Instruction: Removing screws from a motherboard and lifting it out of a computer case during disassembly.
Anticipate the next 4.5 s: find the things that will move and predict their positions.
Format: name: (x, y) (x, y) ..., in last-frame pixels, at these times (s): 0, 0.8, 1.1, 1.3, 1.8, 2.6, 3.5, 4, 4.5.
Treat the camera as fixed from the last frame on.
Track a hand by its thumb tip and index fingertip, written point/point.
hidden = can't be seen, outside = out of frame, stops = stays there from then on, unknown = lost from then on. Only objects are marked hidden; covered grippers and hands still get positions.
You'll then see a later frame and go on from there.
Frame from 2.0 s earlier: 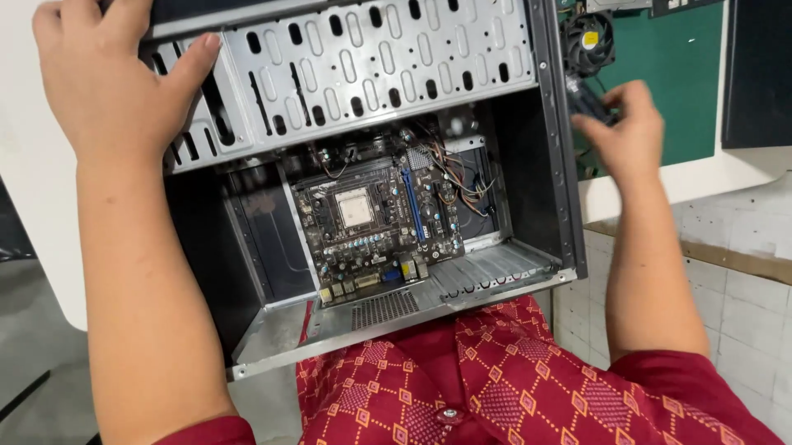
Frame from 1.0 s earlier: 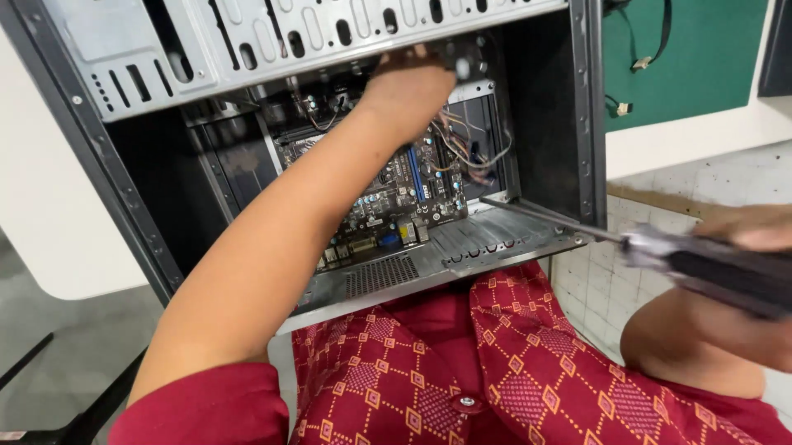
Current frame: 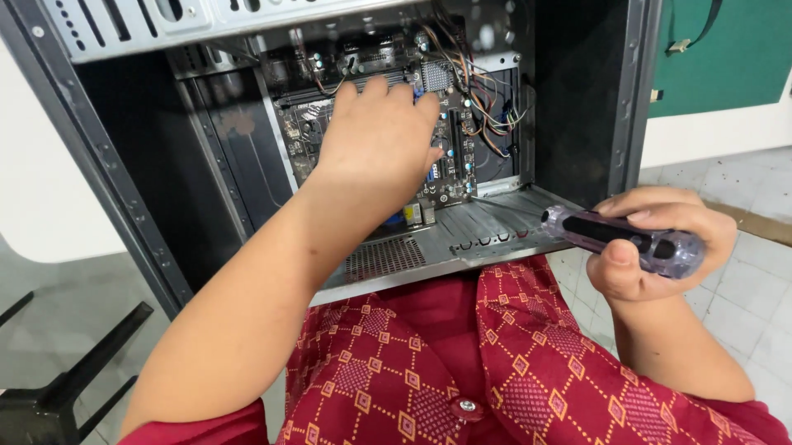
screwdriver with clear and black handle: (579, 227) (559, 244) (565, 236) (572, 227) (571, 226) (556, 238) (546, 227) (549, 223) (553, 214)
left hand: (438, 152)/(422, 114) (530, 227)/(575, 185) (542, 244)/(572, 220) (548, 232)/(581, 212) (549, 228)/(580, 213) (543, 254)/(546, 222) (536, 250)/(557, 220) (535, 245)/(557, 215) (535, 240)/(559, 197)
right hand: (621, 244)/(648, 215) (573, 281)/(575, 283) (564, 263)/(580, 243) (574, 239)/(596, 229) (579, 226)/(599, 224) (575, 287)/(584, 243) (575, 300)/(562, 248) (591, 258)/(590, 225) (586, 269)/(645, 175)

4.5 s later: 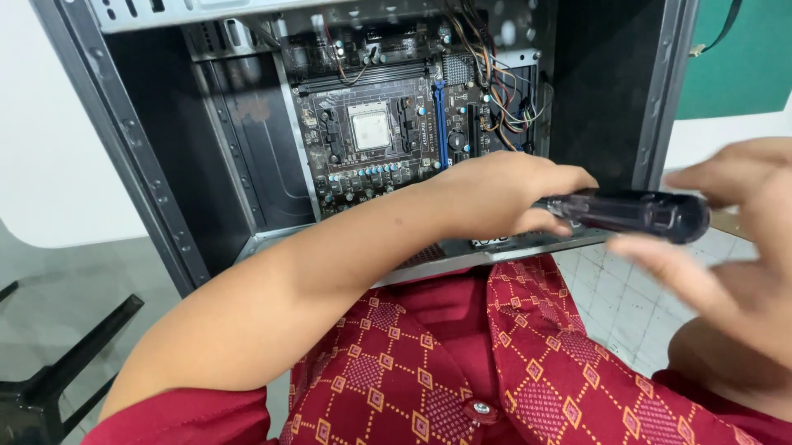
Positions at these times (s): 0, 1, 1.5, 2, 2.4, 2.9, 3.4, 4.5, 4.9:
screwdriver with clear and black handle: (587, 208) (592, 207) (588, 204) (592, 228) (580, 222) (579, 214) (580, 215) (597, 203) (602, 209)
left hand: (566, 234)/(589, 192) (567, 229)/(598, 196) (560, 231)/(590, 196) (560, 240)/(604, 217) (557, 238)/(594, 209) (553, 225)/(588, 205) (556, 226)/(586, 202) (553, 210)/(592, 202) (594, 143)/(608, 138)
right hand: (624, 262)/(689, 170) (645, 240)/(663, 201) (621, 235)/(674, 184) (619, 256)/(650, 235) (632, 270)/(634, 240) (625, 267)/(628, 221) (627, 253)/(627, 219) (634, 246)/(663, 173) unknown

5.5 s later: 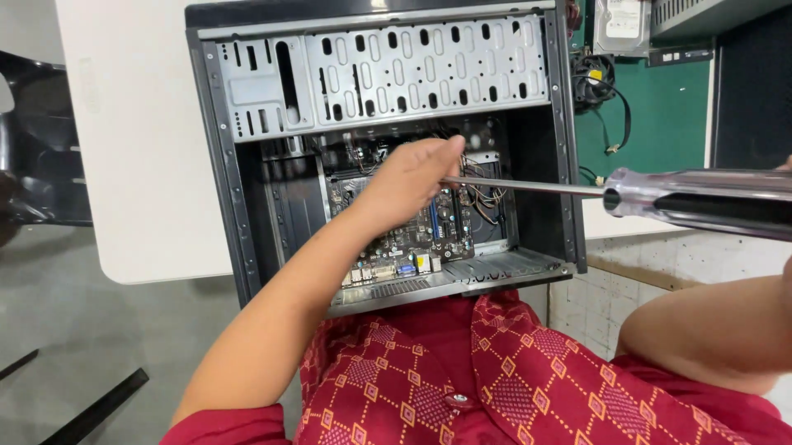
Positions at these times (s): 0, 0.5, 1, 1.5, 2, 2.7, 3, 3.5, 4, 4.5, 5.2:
screwdriver with clear and black handle: (541, 252) (543, 255) (502, 259) (502, 260) (504, 261) (490, 262) (486, 264) (486, 267) (485, 271) (493, 264) (487, 254)
left hand: (452, 138)/(455, 183) (423, 191)/(425, 220) (464, 242)/(464, 250) (459, 241)/(458, 249) (459, 240)/(457, 248) (494, 281)/(499, 273) (495, 288)/(499, 269) (501, 294)/(500, 272) (492, 286)/(484, 278) (498, 283)/(491, 272) (497, 275)/(487, 262)

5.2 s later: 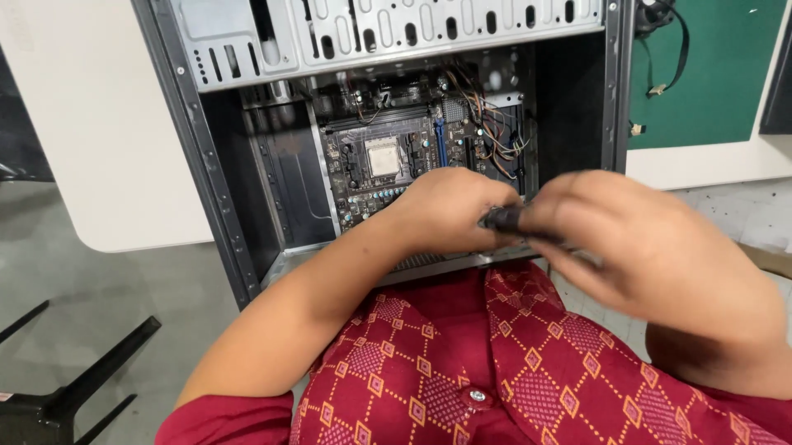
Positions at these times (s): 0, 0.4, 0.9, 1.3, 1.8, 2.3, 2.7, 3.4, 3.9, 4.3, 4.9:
left hand: (513, 240)/(502, 224) (504, 240)/(510, 218) (510, 239)/(508, 219) (502, 242)/(518, 213) (519, 243)/(527, 219) (520, 244)/(517, 227) (514, 239)/(514, 219) (518, 243)/(520, 226) (522, 245)/(516, 226) (506, 236)/(508, 226) (508, 237)/(516, 221)
right hand: (539, 253)/(522, 218) (520, 269)/(501, 243) (536, 248)/(532, 226) (507, 249)/(532, 179) (532, 240)/(535, 209) (526, 237)/(532, 210) (526, 233)/(532, 205) (530, 234)/(537, 209) (528, 237)/(537, 210) (535, 239)/(539, 211) (552, 247)/(538, 241)

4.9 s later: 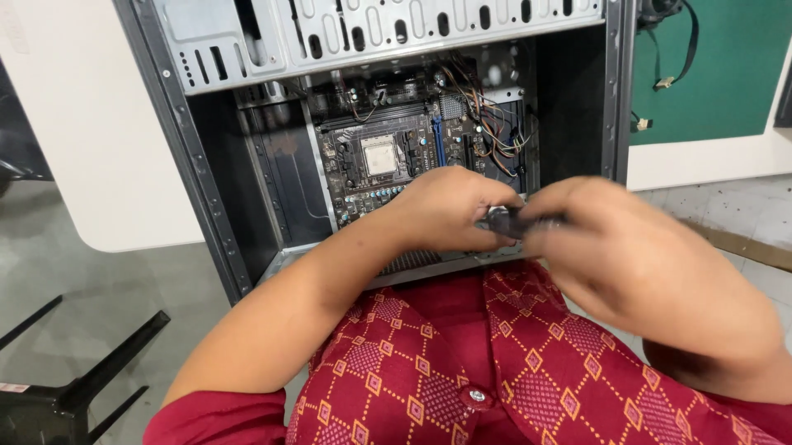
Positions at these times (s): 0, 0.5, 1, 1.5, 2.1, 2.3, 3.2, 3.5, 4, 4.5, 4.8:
screwdriver with clear and black handle: (507, 220) (505, 218) (501, 215) (540, 193) (528, 176) (548, 177) (555, 241) (561, 242) (550, 240) stops
left hand: (504, 241)/(513, 224) (505, 241)/(525, 210) (512, 237)/(513, 226) (488, 235)/(480, 191) (463, 100)/(416, 110) (452, 127)/(409, 84) (410, 32)/(438, 83) (410, 33)/(435, 80) (433, 127)/(439, 147) (419, 144)/(430, 161) (420, 143)/(431, 160)
right hand: (546, 255)/(531, 248) (541, 245)/(540, 232) (528, 245)/(519, 216) (565, 211)/(585, 183) (540, 186)/(565, 153) (560, 186)/(588, 152) (551, 251)/(578, 228) (563, 258)/(596, 238) (559, 246)/(579, 226) stops

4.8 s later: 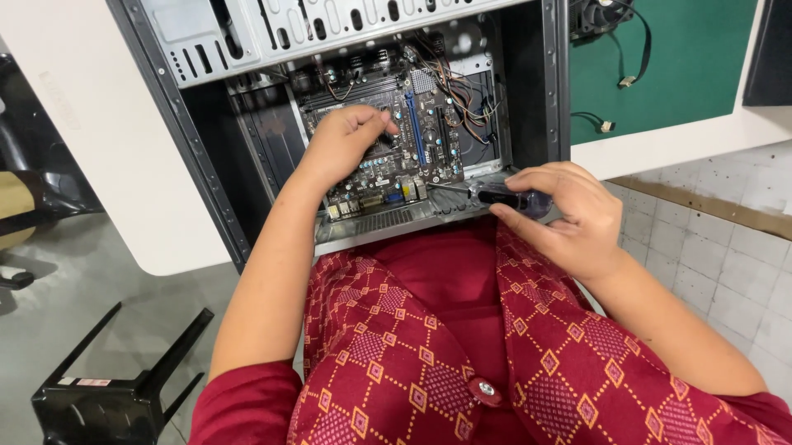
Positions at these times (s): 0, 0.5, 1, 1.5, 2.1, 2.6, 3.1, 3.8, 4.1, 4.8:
screwdriver with clear and black handle: (488, 193) (490, 194) (487, 203) (476, 223) (470, 202) (475, 196) (475, 193) (476, 201) (460, 196) (459, 178)
left hand: (384, 118)/(396, 133) (389, 118)/(396, 130) (423, 171)/(427, 179) (433, 202)/(432, 205) (410, 163)/(415, 168) (404, 163)/(407, 170) (401, 163)/(404, 171) (430, 184)/(437, 175) (466, 211)/(466, 191) (469, 204)/(456, 184)
right hand: (495, 199)/(509, 182) (499, 199)/(511, 183) (492, 206)/(506, 190) (481, 222)/(492, 208) (473, 209)/(481, 187) (479, 202)/(491, 189) (483, 198)/(495, 187) (480, 212)/(485, 193) (461, 231)/(458, 190) (496, 209)/(468, 208)

